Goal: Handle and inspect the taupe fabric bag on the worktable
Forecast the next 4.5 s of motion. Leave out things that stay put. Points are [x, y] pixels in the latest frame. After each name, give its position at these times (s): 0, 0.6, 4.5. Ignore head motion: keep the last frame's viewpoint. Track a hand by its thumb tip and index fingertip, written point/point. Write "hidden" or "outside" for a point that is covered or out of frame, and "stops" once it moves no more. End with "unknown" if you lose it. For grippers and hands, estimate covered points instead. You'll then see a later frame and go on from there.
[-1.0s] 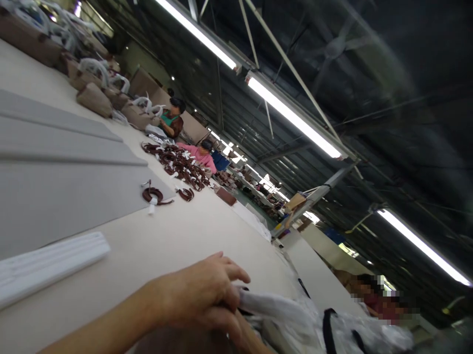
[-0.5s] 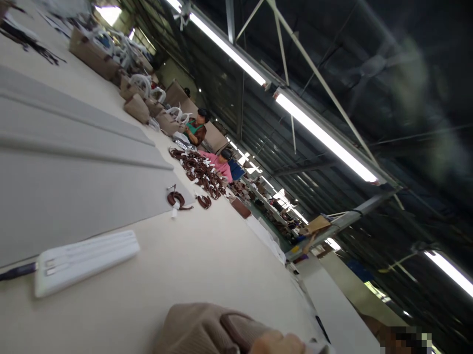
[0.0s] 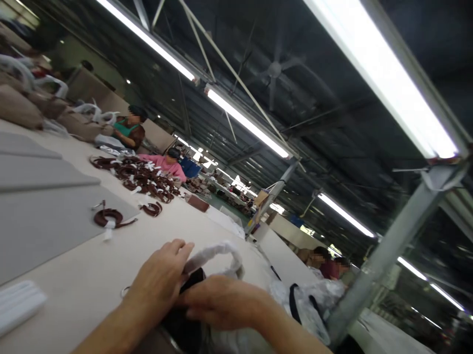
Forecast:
taupe fabric handbag with white-wrapped handles: [185, 320] [200, 317] [218, 331]
crumpled gray stuffing paper: hidden [219, 300] [212, 320]
left hand: [178, 268]/[193, 248] [186, 262]/[178, 276] [201, 315]/[210, 316]
right hand: [199, 308]/[182, 297] [256, 337]/[248, 274] [242, 336]/[245, 307]

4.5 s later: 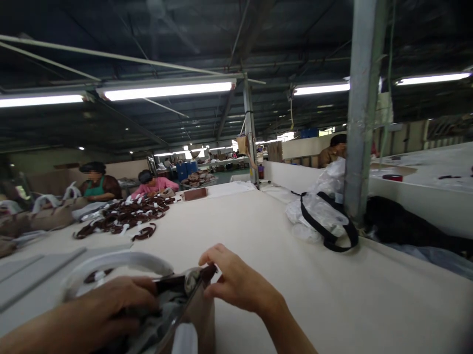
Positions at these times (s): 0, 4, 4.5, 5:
taupe fabric handbag with white-wrapped handles: [163, 320] outside outside outside
crumpled gray stuffing paper: [159, 313] hidden [123, 348] hidden
left hand: [131, 322]/[158, 310] outside/[67, 312] unknown
right hand: [205, 301]/[197, 275] outside [130, 336]/[118, 351] unknown

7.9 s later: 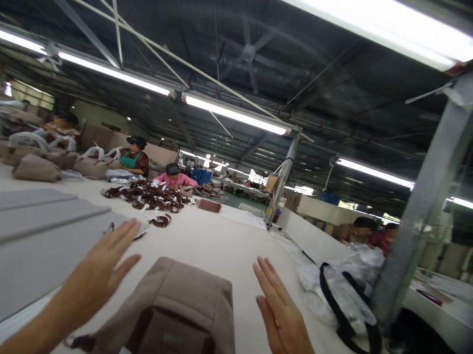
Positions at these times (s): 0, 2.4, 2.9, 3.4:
taupe fabric handbag with white-wrapped handles: [177, 315] hidden [171, 339] [178, 341]

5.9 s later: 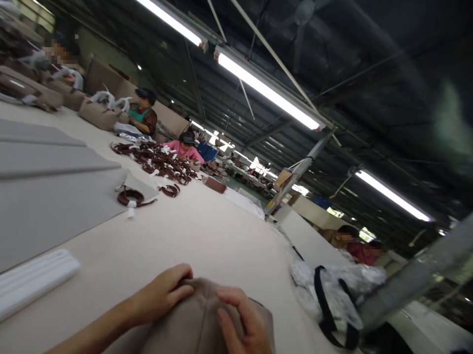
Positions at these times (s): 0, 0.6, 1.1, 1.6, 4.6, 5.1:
taupe fabric handbag with white-wrapped handles: [198, 323] outside outside outside [239, 331] [234, 329]
left hand: [191, 290]/[190, 288] [208, 293]/[194, 300] [204, 285]/[189, 293] [205, 301]/[211, 293] [202, 350]/outside [201, 351]/outside

